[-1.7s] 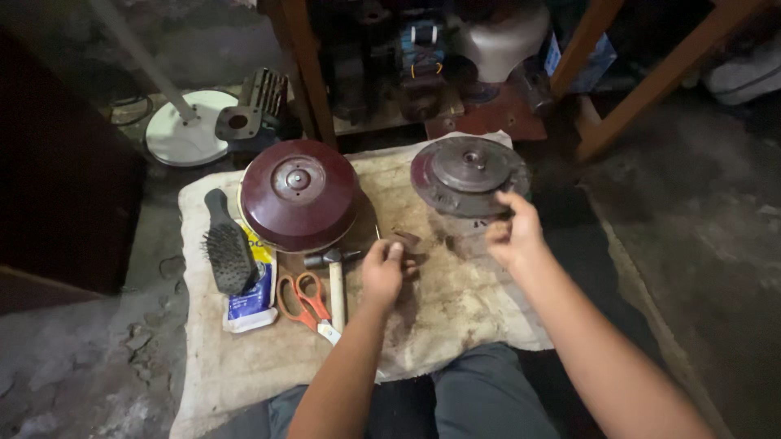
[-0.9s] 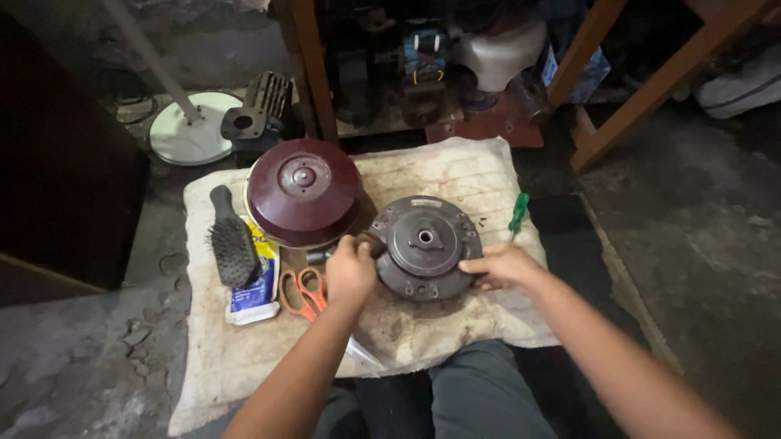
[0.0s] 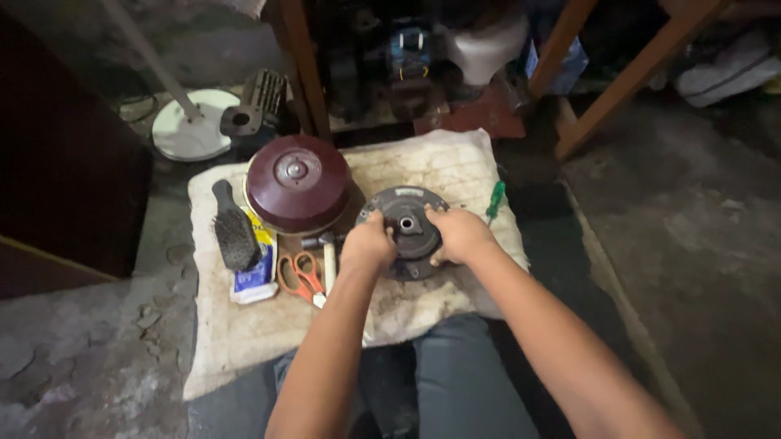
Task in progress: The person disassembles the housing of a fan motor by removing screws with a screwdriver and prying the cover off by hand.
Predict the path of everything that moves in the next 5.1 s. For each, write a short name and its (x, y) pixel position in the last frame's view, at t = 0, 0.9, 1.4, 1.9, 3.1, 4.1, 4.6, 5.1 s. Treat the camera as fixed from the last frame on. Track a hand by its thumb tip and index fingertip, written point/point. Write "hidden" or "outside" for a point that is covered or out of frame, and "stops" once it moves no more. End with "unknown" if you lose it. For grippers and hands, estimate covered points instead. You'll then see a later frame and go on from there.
maroon bowl-shaped fan cover: (298, 183) (298, 183) (292, 176) (297, 178) (362, 149) (398, 170) (402, 196) (401, 197)
left hand: (390, 228)/(380, 225) (390, 231)/(379, 223) (323, 204)/(305, 156) (318, 230)/(298, 169) (365, 157)/(352, 145) (428, 217)/(435, 192) (419, 253)/(424, 246) (415, 259)/(423, 251)
right hand: (437, 267)/(429, 206) (437, 268)/(429, 207) (435, 264)/(427, 204) (436, 263)/(428, 202) (457, 222)/(443, 201) (460, 207)/(454, 205) (459, 209)/(461, 211) (470, 175)/(473, 170)

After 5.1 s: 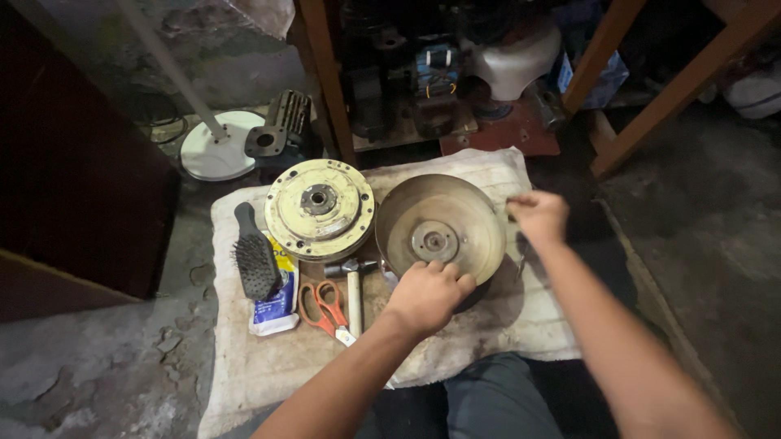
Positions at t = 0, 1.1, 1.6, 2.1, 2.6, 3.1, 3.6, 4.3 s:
maroon bowl-shaped fan cover: (439, 232) (484, 176) (485, 183) stops
green-handled screwdriver: (548, 235) (548, 235) (548, 235) (548, 235) (548, 235) (548, 235) (534, 241) (511, 205)
left hand: (451, 298)/(459, 289) (450, 288)/(416, 229) (435, 280)/(421, 250) (430, 280)/(420, 244) (430, 280)/(425, 237) stops
right hand: (508, 204)/(510, 199) (496, 195)/(498, 196) (451, 256)/(456, 240) (411, 336)/(410, 318) (493, 240)/(498, 228) (482, 300)/(485, 283) (528, 237)/(537, 235) (531, 162)/(517, 176)

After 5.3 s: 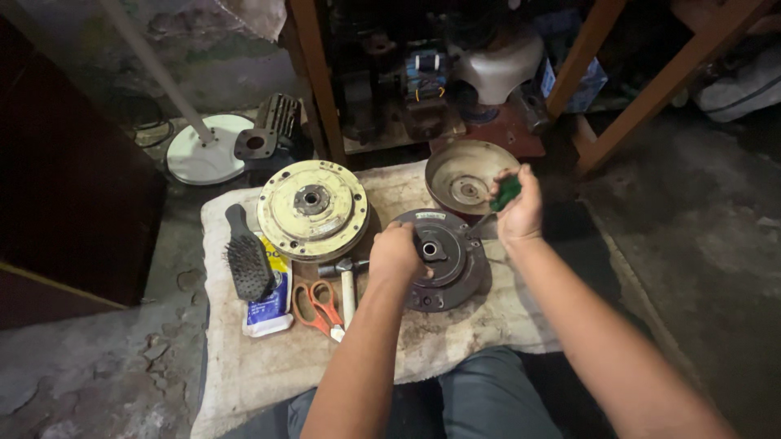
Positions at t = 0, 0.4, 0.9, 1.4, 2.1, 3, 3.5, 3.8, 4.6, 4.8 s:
green-handled screwdriver: (498, 204) (494, 203) (480, 187) (479, 195) (479, 202) (484, 195) (486, 205) (480, 200) (467, 190) (471, 193)
left hand: (427, 276)/(411, 234) (426, 278)/(411, 236) (429, 277)/(416, 241) (457, 307)/(415, 230) (458, 306)/(415, 229) (458, 311)/(422, 245) (458, 308)/(416, 235) stops
right hand: (528, 169)/(510, 177) (516, 166)/(503, 165) (495, 157)/(488, 167) (494, 158)/(487, 170) (485, 150)/(488, 173) (497, 149)/(491, 161) (500, 157)/(496, 165) (497, 147)/(491, 156) (472, 143)/(468, 160) (479, 139)/(473, 151)

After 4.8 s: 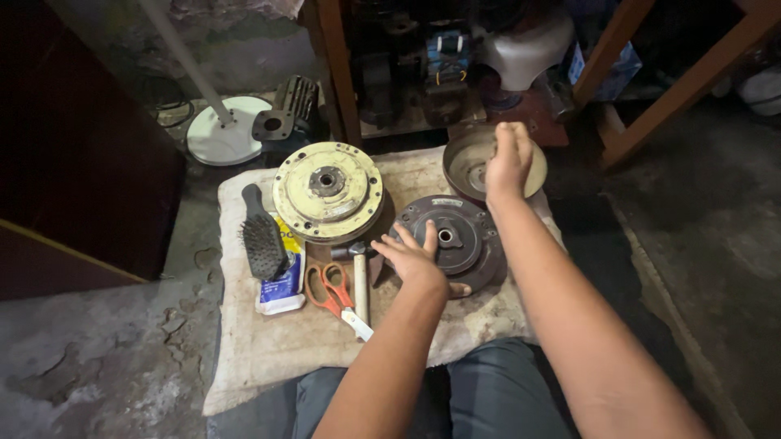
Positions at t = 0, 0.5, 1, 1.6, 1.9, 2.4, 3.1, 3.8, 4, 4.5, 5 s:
green-handled screwdriver: (492, 180) (502, 190) (490, 182) (501, 184) (509, 187) (505, 190) (503, 193) (510, 196) (507, 193) (503, 205) (501, 205)
right hand: (504, 124)/(496, 137) (527, 124)/(523, 137) (509, 116)/(496, 132) (507, 120)/(501, 144) (503, 162)/(535, 175) (503, 176)/(518, 171) (504, 189)/(507, 173) (518, 190)/(528, 174) (521, 189)/(515, 181) (510, 193)/(513, 178) (512, 195)/(512, 182)

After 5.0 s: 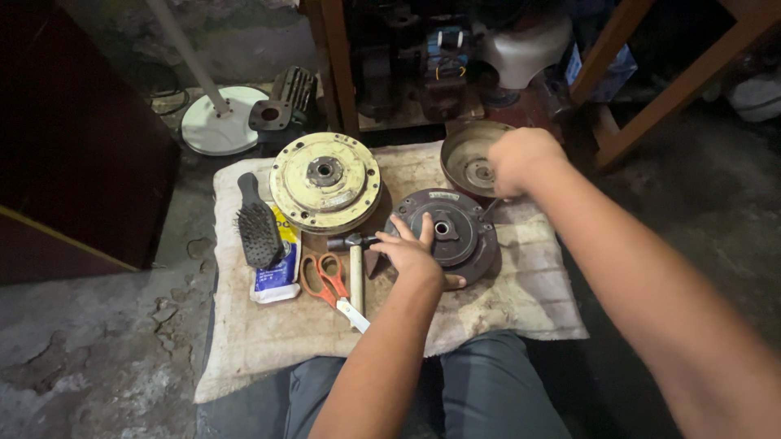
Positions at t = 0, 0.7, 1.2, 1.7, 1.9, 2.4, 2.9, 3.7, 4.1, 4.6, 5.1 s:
left hand: (462, 289)/(425, 213) (464, 291)/(426, 214) (469, 287)/(430, 213) (469, 282)/(430, 212) (465, 282)/(427, 209) (467, 284)/(428, 209) (468, 282)/(452, 209) (463, 281)/(452, 202) (458, 247)/(453, 201) (451, 240)/(450, 205) (451, 242)/(449, 204)
right hand: (509, 189)/(509, 176) (501, 195)/(512, 177) (506, 200)/(511, 179) (514, 200)/(519, 178) (513, 193)/(509, 175) (518, 190)/(515, 174) (515, 188)/(514, 169) (516, 186)/(511, 174) (498, 177)/(492, 171) (507, 185)/(506, 173) (491, 167)/(489, 165)

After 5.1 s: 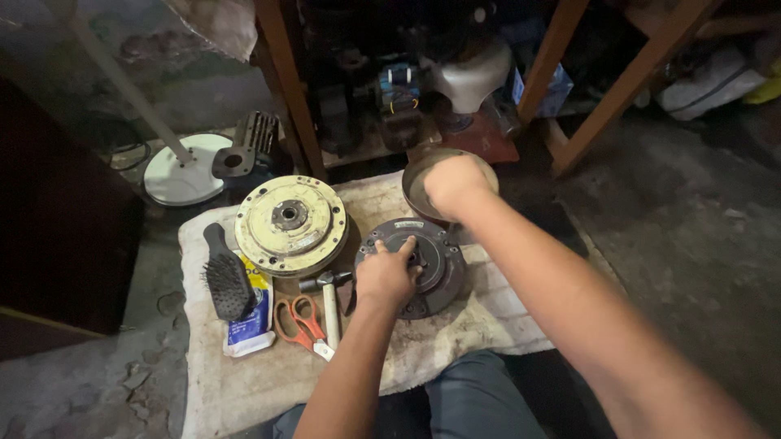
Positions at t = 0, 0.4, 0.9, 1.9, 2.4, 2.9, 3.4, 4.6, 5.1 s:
green-handled screwdriver: (453, 224) (455, 219) (458, 211) (454, 212) (463, 213) (462, 214) (459, 207) (462, 222) (459, 222)
left hand: (418, 272)/(413, 236) (416, 278)/(413, 238) (421, 286)/(414, 235) stops
right hand: (446, 197)/(444, 195) (427, 161)/(436, 169) (467, 152)/(464, 175) (465, 148)/(458, 167) (492, 150)/(482, 168) (469, 155)/(471, 179) (455, 173)/(475, 188) (465, 220)/(477, 199) (469, 221)/(476, 196)

